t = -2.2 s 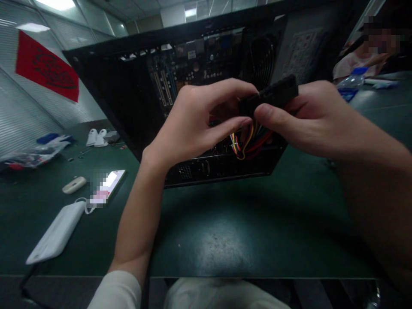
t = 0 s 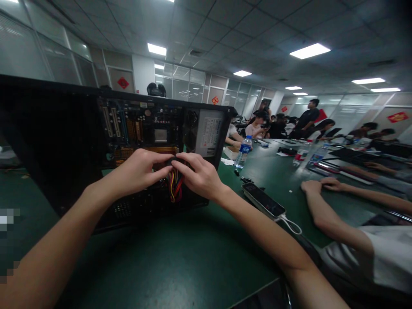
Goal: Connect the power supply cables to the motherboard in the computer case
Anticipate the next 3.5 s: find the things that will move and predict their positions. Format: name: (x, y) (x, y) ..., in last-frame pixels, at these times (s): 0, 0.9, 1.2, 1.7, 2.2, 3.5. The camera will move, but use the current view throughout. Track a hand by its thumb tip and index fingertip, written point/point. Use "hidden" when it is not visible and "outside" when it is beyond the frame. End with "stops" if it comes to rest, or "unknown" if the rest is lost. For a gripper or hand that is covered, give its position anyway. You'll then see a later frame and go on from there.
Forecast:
power cable bundle with black connector: (174, 177) (169, 177) (171, 176) (163, 172) (160, 174) (159, 174)
left hand: (174, 169)/(178, 166) (153, 162)/(156, 158) (154, 164)/(156, 162) (154, 166)/(158, 166) (153, 167)/(156, 164) (153, 167)/(155, 169)
right hand: (183, 171)/(170, 166) (184, 173)/(181, 169) (184, 172)/(182, 168) (175, 165)/(172, 166) (169, 169)/(170, 170) (170, 169)/(168, 170)

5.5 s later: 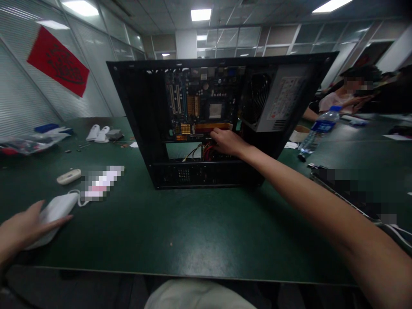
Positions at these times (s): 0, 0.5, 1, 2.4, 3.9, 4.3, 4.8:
white power bank: (55, 215) (52, 209) (48, 200) stops
smartphone in green case: (103, 183) (103, 183) (108, 175) (96, 178) stops
right hand: (214, 145)/(212, 139) (214, 145)/(212, 139) (214, 144)/(212, 139) (213, 143)/(211, 138) (216, 143)/(214, 140) (219, 140)/(215, 140) (220, 138)/(217, 142)

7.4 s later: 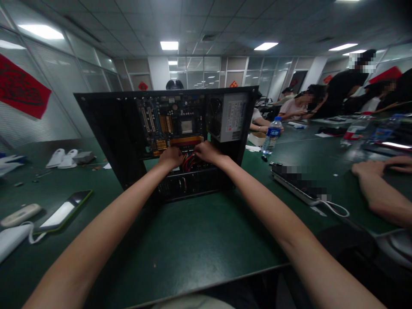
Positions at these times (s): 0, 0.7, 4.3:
black computer case: (172, 144) (172, 144) (125, 136)
right hand: (195, 153)/(193, 153) (196, 153)/(195, 154) (166, 198)/(164, 184)

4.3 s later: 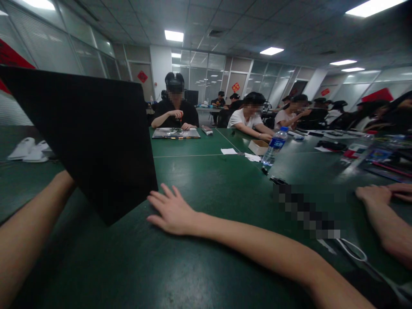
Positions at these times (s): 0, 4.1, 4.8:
black computer case: (93, 137) (101, 150) (157, 141)
right hand: (147, 221)/(147, 199) (147, 142)/(148, 141) (223, 124)/(207, 133)

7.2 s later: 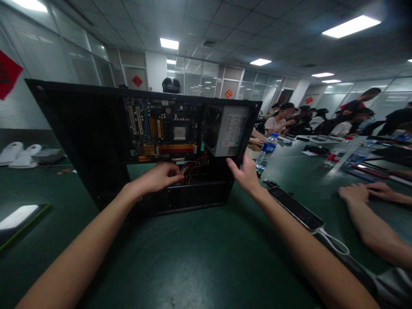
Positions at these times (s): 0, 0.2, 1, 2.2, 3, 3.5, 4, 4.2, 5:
power cable bundle with black connector: (189, 169) (189, 169) (167, 174) (159, 166) (174, 170) (165, 170) (167, 164) (171, 161) (174, 156)
black computer case: (154, 150) (157, 147) (155, 159) stops
left hand: (184, 177)/(176, 181) (182, 174)/(178, 178) (162, 151)/(158, 167) (181, 186)/(195, 151) (157, 166)/(161, 161) (148, 164)/(153, 161) (151, 159)/(152, 155) (155, 154)/(155, 150) (159, 147)/(158, 141)
right hand: (227, 159)/(230, 149) (229, 158)/(230, 149) (159, 167)/(168, 169) (153, 158)/(162, 201) (161, 149)/(156, 182) (153, 150)/(161, 174) (157, 137)/(165, 162) (163, 132)/(168, 160) (166, 120)/(164, 150)

